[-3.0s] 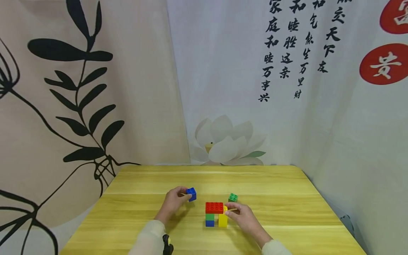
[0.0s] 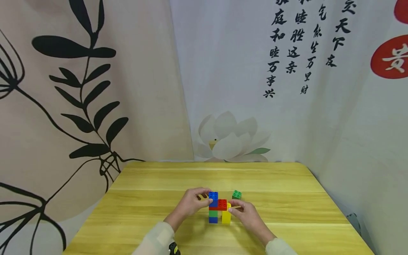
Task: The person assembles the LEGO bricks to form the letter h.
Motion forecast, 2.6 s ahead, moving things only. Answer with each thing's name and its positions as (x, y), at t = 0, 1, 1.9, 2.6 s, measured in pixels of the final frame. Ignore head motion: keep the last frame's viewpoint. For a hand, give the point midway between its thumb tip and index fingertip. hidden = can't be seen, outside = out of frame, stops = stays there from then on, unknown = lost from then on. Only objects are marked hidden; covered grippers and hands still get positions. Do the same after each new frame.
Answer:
green square LEGO brick: (237, 196) (237, 196) (237, 198) (231, 185)
right hand: (224, 205) (238, 194) (236, 196) (229, 182)

